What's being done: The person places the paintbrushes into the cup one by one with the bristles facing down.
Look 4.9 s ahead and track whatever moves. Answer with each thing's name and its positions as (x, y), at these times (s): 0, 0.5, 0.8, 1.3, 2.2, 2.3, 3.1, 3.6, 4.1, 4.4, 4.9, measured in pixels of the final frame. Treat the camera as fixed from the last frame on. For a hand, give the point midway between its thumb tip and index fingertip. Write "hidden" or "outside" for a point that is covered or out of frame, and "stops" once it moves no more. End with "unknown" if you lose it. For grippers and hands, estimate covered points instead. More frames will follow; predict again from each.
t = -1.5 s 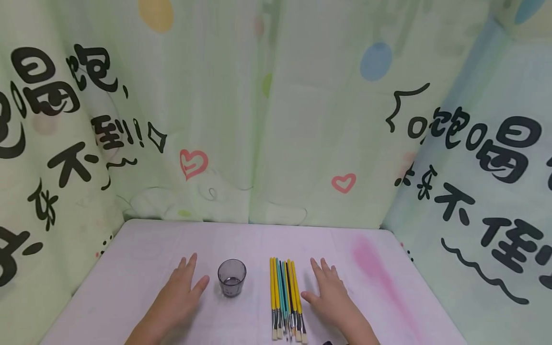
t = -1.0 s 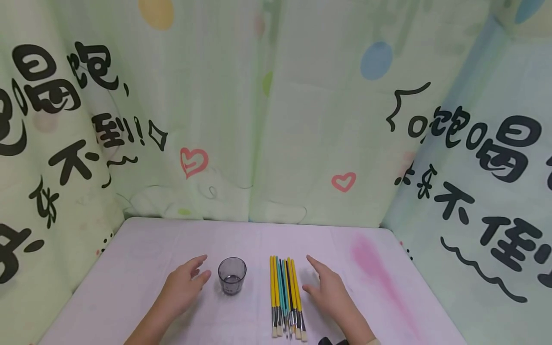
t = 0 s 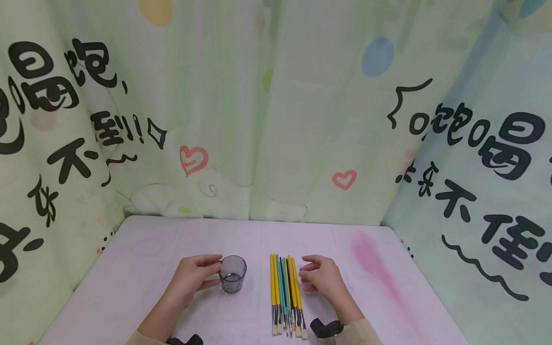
yellow flat paintbrush: (298, 294) (298, 294) (298, 294) (298, 294) (299, 292) (299, 289) (277, 260) (263, 250) (251, 243) (245, 236) (233, 241)
right hand: (307, 263) (303, 267) (301, 268) (300, 270) (300, 266) (299, 263) (285, 231) (274, 221) (264, 215) (260, 211) (243, 217)

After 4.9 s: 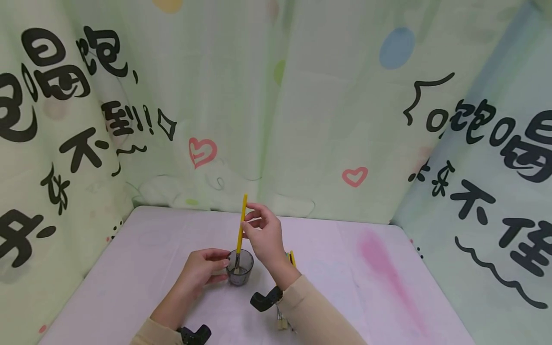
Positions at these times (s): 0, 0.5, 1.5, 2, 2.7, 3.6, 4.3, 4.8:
yellow flat paintbrush: (241, 236) (236, 242) (233, 244) (239, 244) stops
right hand: (252, 212) (245, 219) (242, 222) (253, 225) (269, 229) (295, 242) (307, 256) (304, 263)

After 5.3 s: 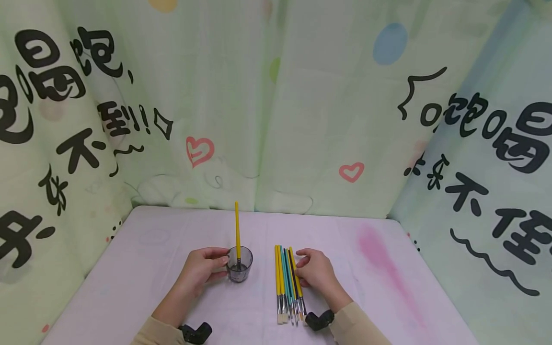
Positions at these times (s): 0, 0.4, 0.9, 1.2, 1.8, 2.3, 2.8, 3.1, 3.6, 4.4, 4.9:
yellow flat paintbrush: (298, 284) (298, 284) (300, 282) (301, 283) (296, 267) (283, 250) (268, 232) (262, 226) (253, 231) (244, 239) (240, 241)
right hand: (302, 260) (303, 261) (302, 260) (304, 260) (301, 242) (294, 223) (284, 207) (279, 203) (265, 209) (254, 218) (249, 220)

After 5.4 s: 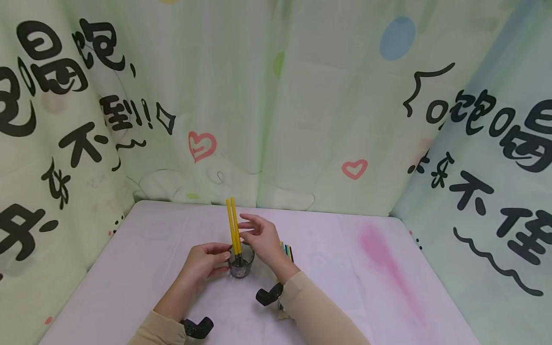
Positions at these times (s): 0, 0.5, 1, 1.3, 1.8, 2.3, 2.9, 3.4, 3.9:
right hand: (249, 222) (264, 224) (282, 233) (290, 237) (301, 247) (301, 257) stops

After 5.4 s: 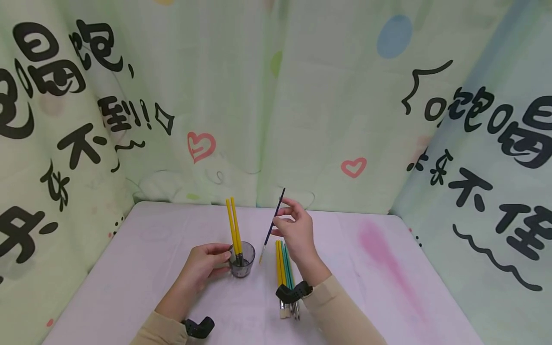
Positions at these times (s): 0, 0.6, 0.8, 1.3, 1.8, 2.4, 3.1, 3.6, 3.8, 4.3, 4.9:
thin black paintbrush: (272, 226) (257, 225) (253, 229) (247, 235) (245, 239) stops
right hand: (284, 207) (270, 205) (264, 209) (257, 214) (253, 218) (252, 223) (264, 225) (277, 229) (281, 230) (290, 236) (299, 247)

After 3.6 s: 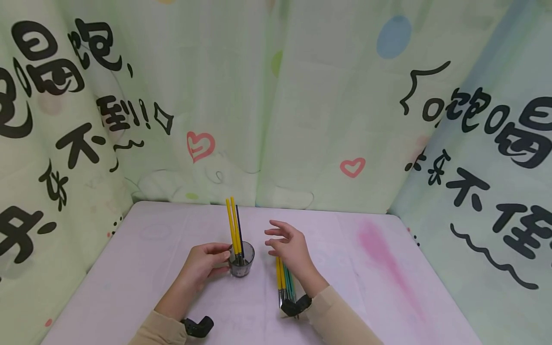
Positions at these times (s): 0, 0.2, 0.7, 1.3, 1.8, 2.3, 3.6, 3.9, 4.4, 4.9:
thin yellow paintbrush: hidden hidden hidden hidden hidden hidden (296, 278) (298, 279) (293, 267) (283, 248)
right hand: (277, 228) (280, 230) (289, 236) (298, 246) (296, 255) (298, 256) (299, 257) (299, 256) (297, 244) (293, 223)

